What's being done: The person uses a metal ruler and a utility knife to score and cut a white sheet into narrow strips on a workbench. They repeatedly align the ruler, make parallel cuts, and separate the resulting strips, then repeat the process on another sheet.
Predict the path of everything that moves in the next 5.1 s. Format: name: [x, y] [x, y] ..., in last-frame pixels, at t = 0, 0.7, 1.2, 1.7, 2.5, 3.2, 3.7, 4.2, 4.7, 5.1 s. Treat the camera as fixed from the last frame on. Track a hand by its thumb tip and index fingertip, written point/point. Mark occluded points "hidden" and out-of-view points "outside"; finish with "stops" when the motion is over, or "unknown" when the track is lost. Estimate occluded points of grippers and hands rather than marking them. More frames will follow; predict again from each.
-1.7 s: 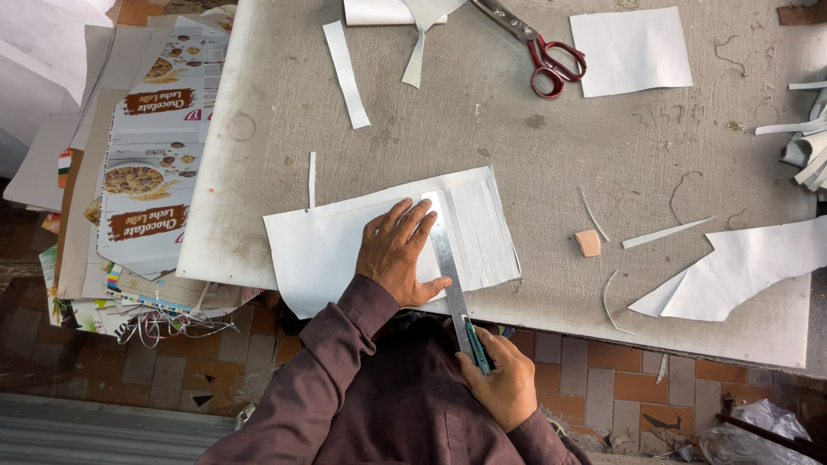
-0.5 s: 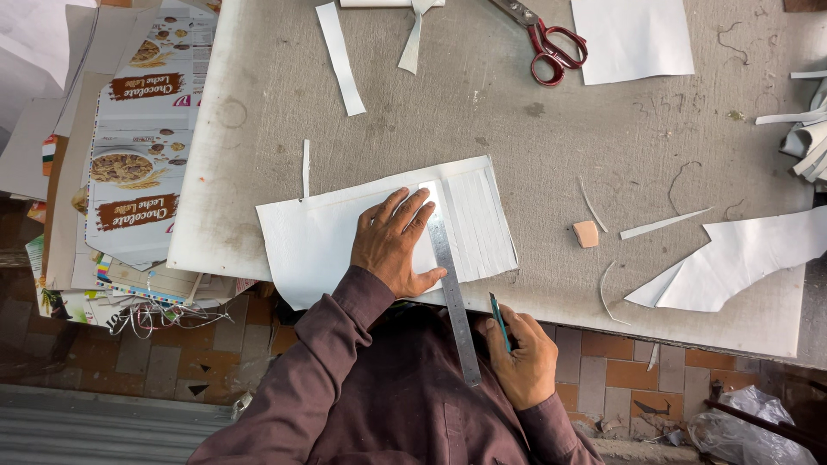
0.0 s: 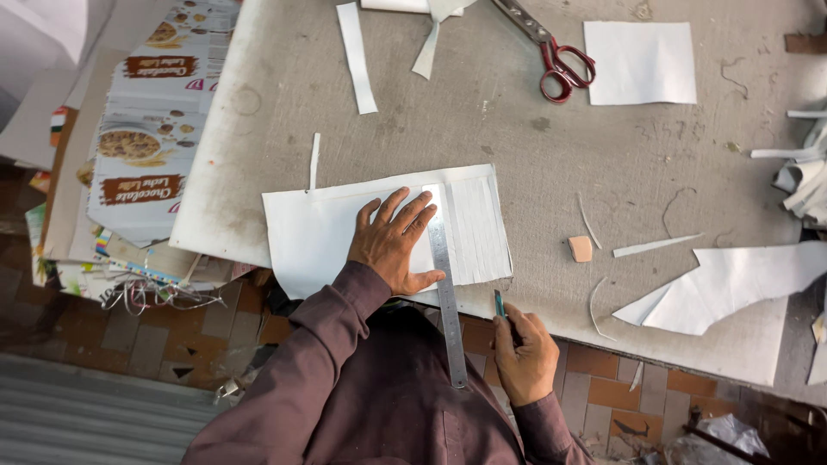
teal utility knife: [504, 319] [488, 247] [490, 245] [447, 217] [441, 215] [472, 337] [474, 342] [471, 344] [485, 342] [486, 301]
right hand: [500, 319]/[503, 303] [486, 235]/[497, 212] [487, 230]/[496, 211] [443, 211]/[449, 191] [437, 211]/[439, 204] [468, 333]/[470, 311] [450, 343]/[474, 324] [449, 345]/[467, 330] [472, 339]/[484, 323] [481, 298]/[489, 284]

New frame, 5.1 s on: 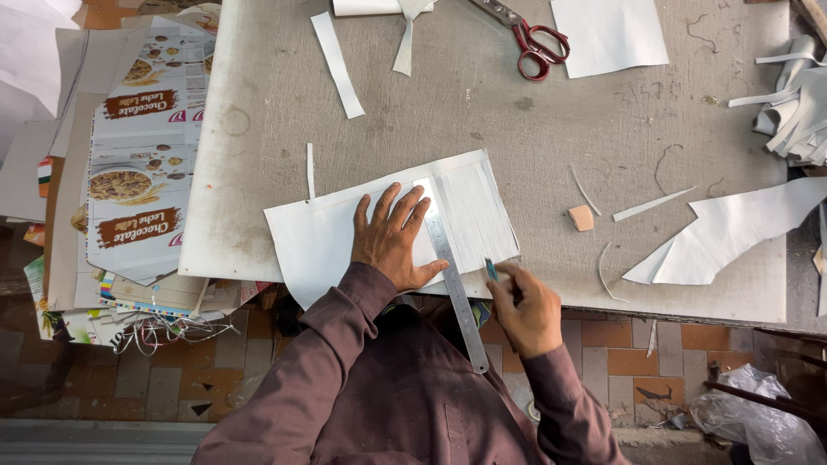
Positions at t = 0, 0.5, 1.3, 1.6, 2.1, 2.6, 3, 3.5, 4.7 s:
teal utility knife: [499, 284] [481, 246] [441, 200] [436, 204] [468, 307] [475, 325] [474, 324] [472, 324] [462, 224]
right hand: [493, 283]/[499, 268] [473, 234]/[480, 218] [435, 198]/[436, 181] [435, 201]/[433, 191] [467, 305]/[465, 286] [459, 329]/[477, 297] [458, 331]/[474, 298] [457, 331]/[472, 298] [457, 229]/[460, 211]

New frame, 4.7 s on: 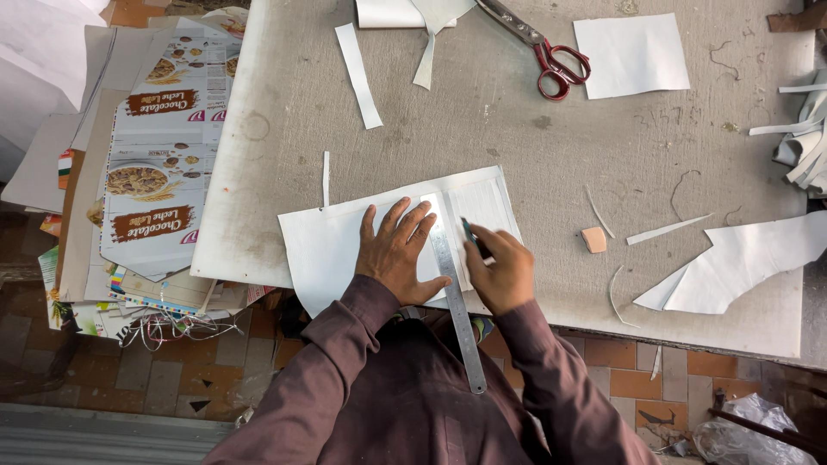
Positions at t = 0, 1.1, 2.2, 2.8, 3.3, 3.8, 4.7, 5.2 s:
teal utility knife: [474, 240] [470, 321] [482, 337] [500, 311] [446, 218] [497, 206] [437, 214] [445, 257]
right hand: [469, 245]/[472, 227] [471, 320]/[468, 300] [477, 340]/[480, 322] [495, 312]/[498, 295] [442, 220]/[444, 200] [492, 198]/[495, 184] [435, 212]/[436, 194] [446, 256]/[446, 242]

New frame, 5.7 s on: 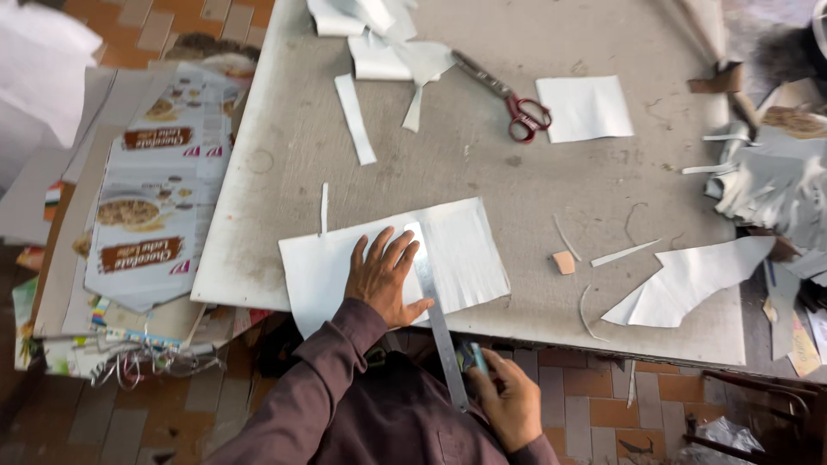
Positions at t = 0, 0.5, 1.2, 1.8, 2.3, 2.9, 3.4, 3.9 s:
metal ruler: [435, 318] [551, 269] [637, 211] [637, 211] [637, 211] [637, 211] [633, 206] [630, 202]
teal utility knife: [482, 363] [575, 338] [637, 286] stops
white sheet with fringe cuts: [393, 267] [402, 263] [405, 265] [433, 285] [462, 220] [456, 227] [430, 242] [434, 229]
long thin white strip: hidden hidden hidden hidden [487, 282] [497, 273] [588, 279] [588, 279]
left hand: [427, 305]/[410, 243] [392, 233]/[382, 202] [375, 238]/[373, 219] [356, 307]/[346, 292] [393, 219]/[378, 210] [388, 255]/[380, 216] [368, 253]/[371, 215] [462, 236]/[449, 181]
right hand: [469, 374]/[480, 348] [549, 344]/[570, 318] [461, 202]/[451, 187] [527, 248]/[522, 242] [540, 146]/[550, 123] [496, 288]/[503, 289] [616, 292]/[626, 288] [627, 273]/[644, 261]

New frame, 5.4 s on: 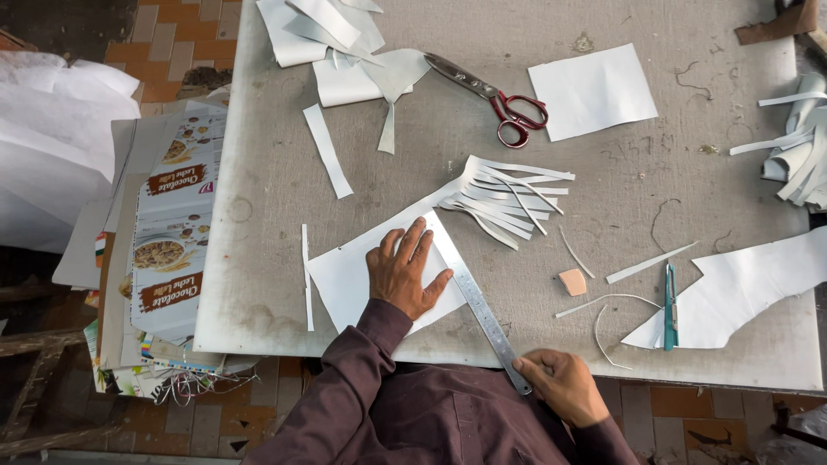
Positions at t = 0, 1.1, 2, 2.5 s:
left hand: [450, 272]/[429, 231] [456, 277]/[431, 232] [458, 289]/[430, 232] [461, 292]/[431, 233]
right hand: [516, 365]/[517, 369] [520, 375]/[514, 379] [520, 377]/[514, 381] [658, 309]/[678, 302]

